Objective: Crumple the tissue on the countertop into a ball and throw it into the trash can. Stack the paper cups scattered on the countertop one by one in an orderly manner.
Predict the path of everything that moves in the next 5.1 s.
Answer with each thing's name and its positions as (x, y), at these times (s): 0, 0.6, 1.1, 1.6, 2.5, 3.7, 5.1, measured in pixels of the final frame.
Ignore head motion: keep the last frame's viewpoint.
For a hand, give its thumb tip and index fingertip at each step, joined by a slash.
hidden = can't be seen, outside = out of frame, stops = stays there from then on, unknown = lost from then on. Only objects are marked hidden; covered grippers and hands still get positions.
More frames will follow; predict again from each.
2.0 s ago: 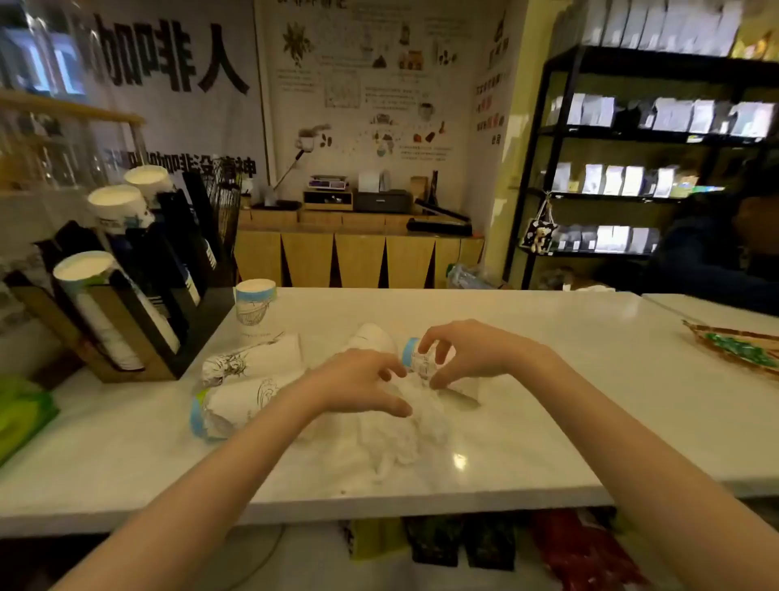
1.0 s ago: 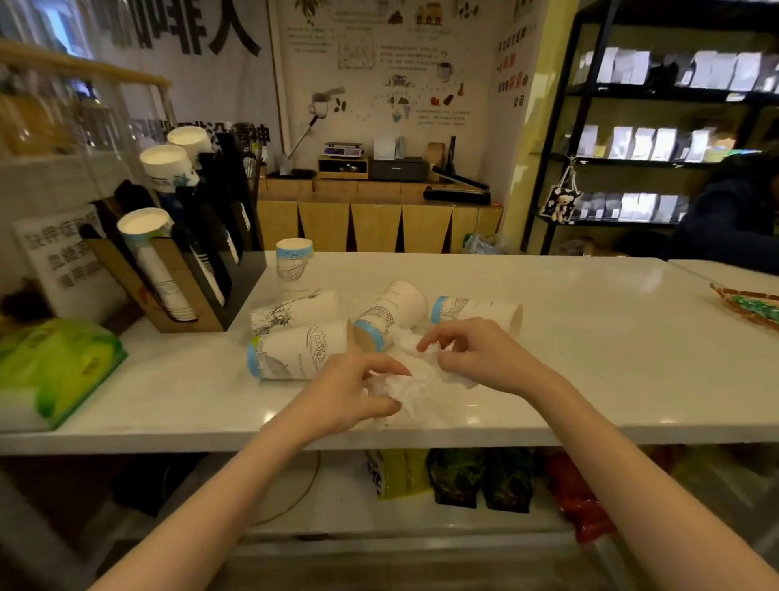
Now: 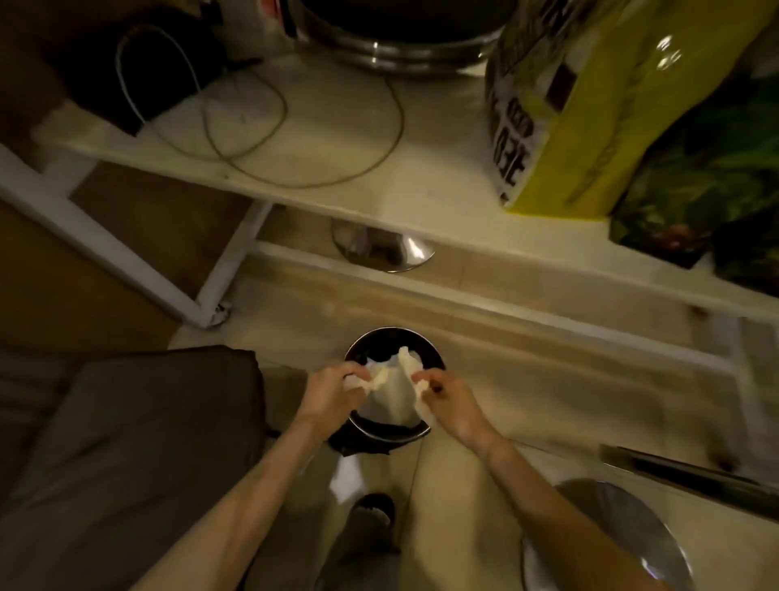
left hand: (360, 394)/(367, 381) (378, 404)/(375, 371) (458, 383)/(419, 298) unknown
right hand: (429, 393)/(414, 381) (410, 401)/(414, 368) (503, 350)/(495, 304) unknown

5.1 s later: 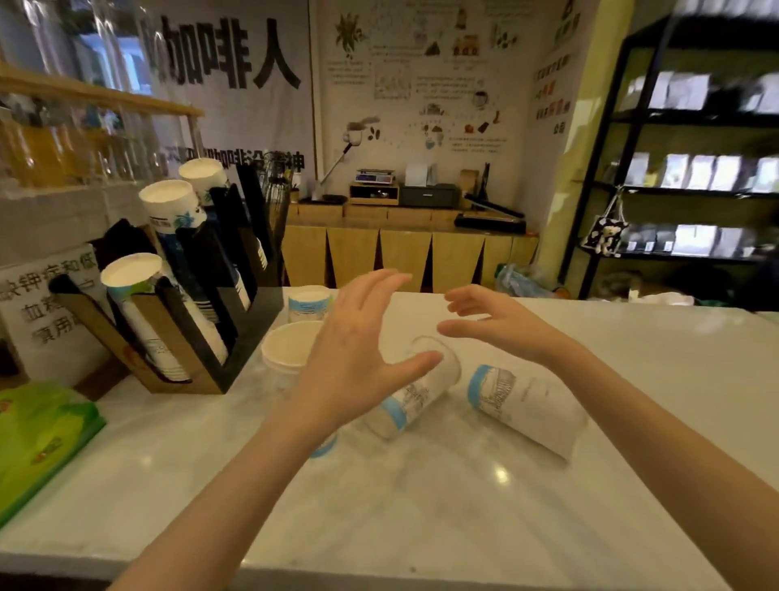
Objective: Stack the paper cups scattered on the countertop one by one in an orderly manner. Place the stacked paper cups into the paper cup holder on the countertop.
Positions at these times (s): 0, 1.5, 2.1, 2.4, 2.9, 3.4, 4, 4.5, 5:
white paper cup with blue base: (296, 388) (296, 388) (289, 403) (281, 410) (312, 386) (345, 243) (324, 261) (317, 311) (320, 313)
white paper cup with blue base: (416, 390) (298, 306) (298, 340) hidden hidden hidden hidden hidden hidden
white paper cup with blue base: (527, 407) (377, 203) (303, 299) (303, 322) hidden hidden hidden hidden hidden
left hand: (446, 352)/(414, 269) (324, 343)/(253, 250) (325, 365)/(265, 290) (319, 377)/(278, 294) (329, 359)/(297, 320) (296, 244)/(289, 237) (310, 317)/(286, 303) (319, 367)/(289, 346) (326, 364)/(295, 340)
right hand: (433, 325)/(438, 295) (362, 245)/(355, 170) (330, 367)/(274, 349) (293, 389)/(248, 357) (322, 421)/(319, 339) (366, 272)/(380, 218) (306, 256)/(330, 190) (293, 311)/(306, 253) (310, 350)/(323, 335)

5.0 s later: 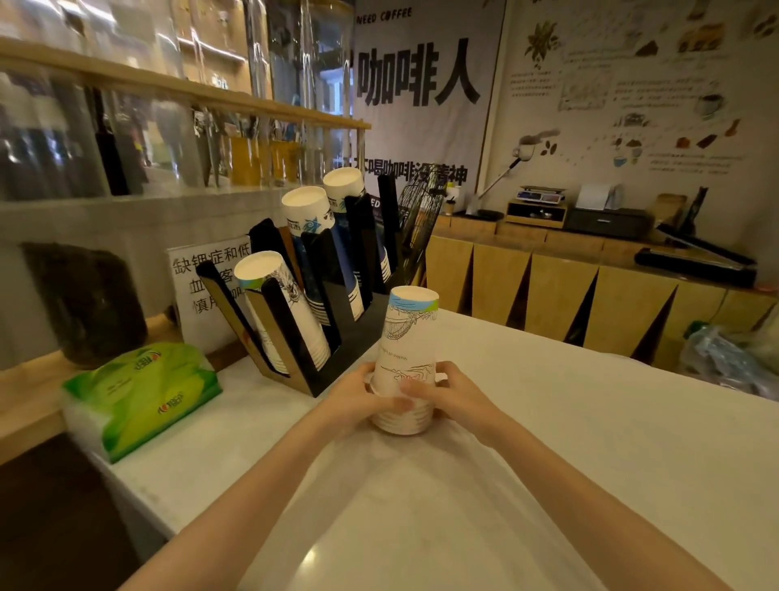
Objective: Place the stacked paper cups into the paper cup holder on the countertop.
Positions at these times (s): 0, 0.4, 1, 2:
white paper cup with blue base: (408, 351) (408, 237) (227, 163) (229, 260)
left hand: (413, 403)/(391, 363) (382, 288)/(354, 247) (226, 232)/(234, 189) (252, 261)/(250, 230)
right hand: (399, 382)/(421, 367) (383, 285)/(393, 275) (227, 224)/(270, 204) (312, 280)/(302, 298)

